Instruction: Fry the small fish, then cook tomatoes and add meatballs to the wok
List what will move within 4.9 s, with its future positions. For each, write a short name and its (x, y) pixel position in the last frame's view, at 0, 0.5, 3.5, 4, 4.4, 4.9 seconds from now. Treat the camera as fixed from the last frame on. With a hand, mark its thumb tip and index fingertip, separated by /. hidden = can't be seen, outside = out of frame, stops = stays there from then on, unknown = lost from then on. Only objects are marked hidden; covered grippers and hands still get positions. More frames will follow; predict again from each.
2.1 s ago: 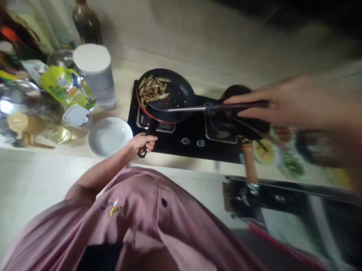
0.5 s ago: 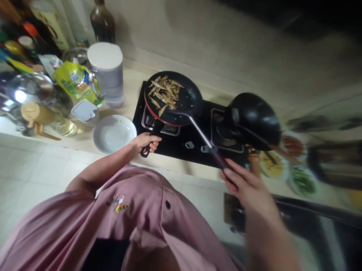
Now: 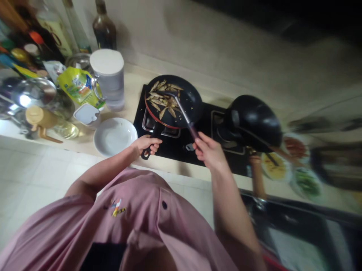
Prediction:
black spatula with steel shaft: (186, 117) (193, 127) hidden (182, 116) stops
white, green and yellow seasoning packet: (54, 70) (54, 70) (54, 70) (45, 55) (73, 71) (147, 115)
left hand: (162, 142)/(153, 143) (162, 141)/(157, 144) (56, 56)/(49, 61) (41, 47)/(38, 49) unknown
right hand: (194, 137)/(196, 130) (205, 157)/(206, 147) unknown

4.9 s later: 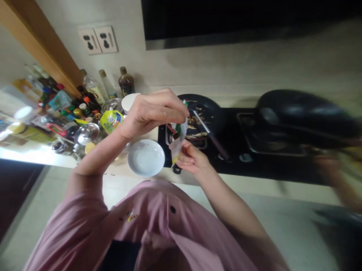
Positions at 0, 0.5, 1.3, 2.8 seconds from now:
white, green and yellow seasoning packet: (178, 137) (228, 102) (212, 109) (206, 101)
left hand: (180, 125)/(178, 123) (172, 147)/(168, 149) (191, 155)/(190, 154) (179, 154)/(178, 154)
right hand: (187, 148)/(175, 148) (231, 118)/(238, 121) (218, 117)/(220, 116) (213, 105)/(217, 110)

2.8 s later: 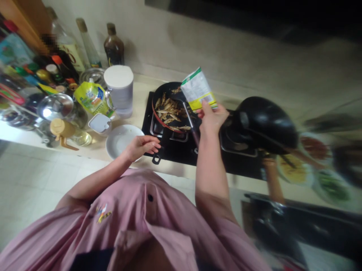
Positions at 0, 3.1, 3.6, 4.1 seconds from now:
black frying pan with red rim: (175, 107) (184, 112) (182, 111) (182, 109)
black spatula with steel shaft: (190, 122) (248, 121) (199, 103) (245, 118)
small fried fish: (169, 111) (177, 113) (174, 107) (174, 104)
left hand: (160, 143)/(159, 143) (176, 151)/(170, 151) (175, 151)/(171, 151) (178, 151)/(171, 150)
right hand: (204, 97)/(205, 103) (274, 117)/(278, 109) (225, 109)/(217, 103) (276, 116)/(274, 106)

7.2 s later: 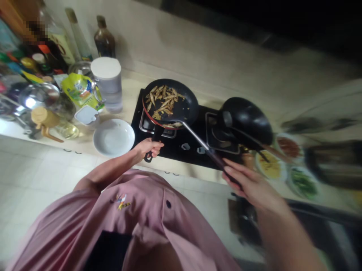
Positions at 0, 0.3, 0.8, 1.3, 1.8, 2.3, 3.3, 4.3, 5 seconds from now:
black frying pan with red rim: (170, 103) (178, 98) (170, 103) (177, 99) (170, 91) (155, 75) (132, 80) (191, 81) (270, 127)
black spatula with steel shaft: (203, 143) (196, 112) (206, 155) (180, 130) (177, 129) (161, 132) (124, 142) (197, 141) outside
small fried fish: (162, 101) (165, 91) (167, 107) (182, 103) (177, 97) (162, 85) (137, 90) (194, 89) (276, 137)
black wok with wooden handle: (245, 123) (245, 123) (245, 123) (245, 123) (262, 121) (262, 124) (183, 97) hidden (176, 104)
metal turner with wooden handle: (251, 139) (251, 139) (251, 139) (251, 139) (260, 132) (262, 135) (185, 113) hidden (184, 116)
left hand: (166, 145)/(157, 143) (165, 151)/(158, 147) (160, 151)/(152, 147) (163, 153)/(156, 148) (156, 156)/(151, 151) (139, 170)/(144, 163) (111, 175)/(103, 176) (160, 161)/(150, 153) (289, 196)/(277, 190)
right hand: (220, 165)/(219, 156) (202, 135)/(203, 128) (225, 185)/(222, 174) (189, 158)/(183, 148) (241, 171)/(246, 172) (246, 180)/(251, 178) (174, 162)/(175, 155) (203, 203)/(189, 189) outside/(348, 222)

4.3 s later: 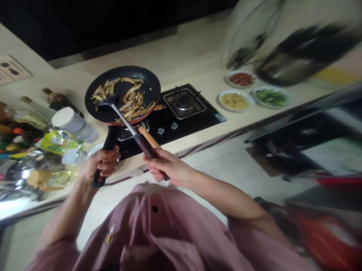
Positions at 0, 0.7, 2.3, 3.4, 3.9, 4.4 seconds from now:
black frying pan with red rim: (123, 95) (196, 87) (190, 98) stops
black spatula with steel shaft: (131, 129) (253, 86) (208, 101) (208, 101) (208, 101) hidden
small fried fish: (126, 99) (202, 91) (185, 98) stops
dark chopsticks: hidden hidden hidden hidden (116, 148) (83, 179)
left hand: (115, 154)/(110, 153) (228, 122)/(219, 124) (193, 154)/(193, 157) (138, 172)/(140, 174) (135, 143)/(139, 146) (88, 198)/(89, 199)
right hand: (143, 161)/(147, 160) (286, 114)/(271, 114) (226, 102)/(221, 101) (161, 115)/(159, 116) (149, 158)/(142, 155) (178, 145)/(174, 142)

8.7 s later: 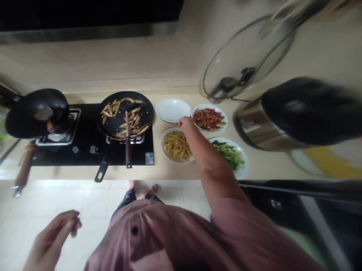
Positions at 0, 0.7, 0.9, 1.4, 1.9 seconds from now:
black spatula with steel shaft: (128, 134) (128, 134) (128, 134) (136, 130) (178, 101)
small fried fish: (124, 118) (124, 118) (124, 118) (124, 118) (133, 117)
left hand: (74, 218)/(75, 219) (75, 201)/(75, 201) (93, 173)/(88, 170) (123, 156)/(119, 160) (127, 154)/(122, 158)

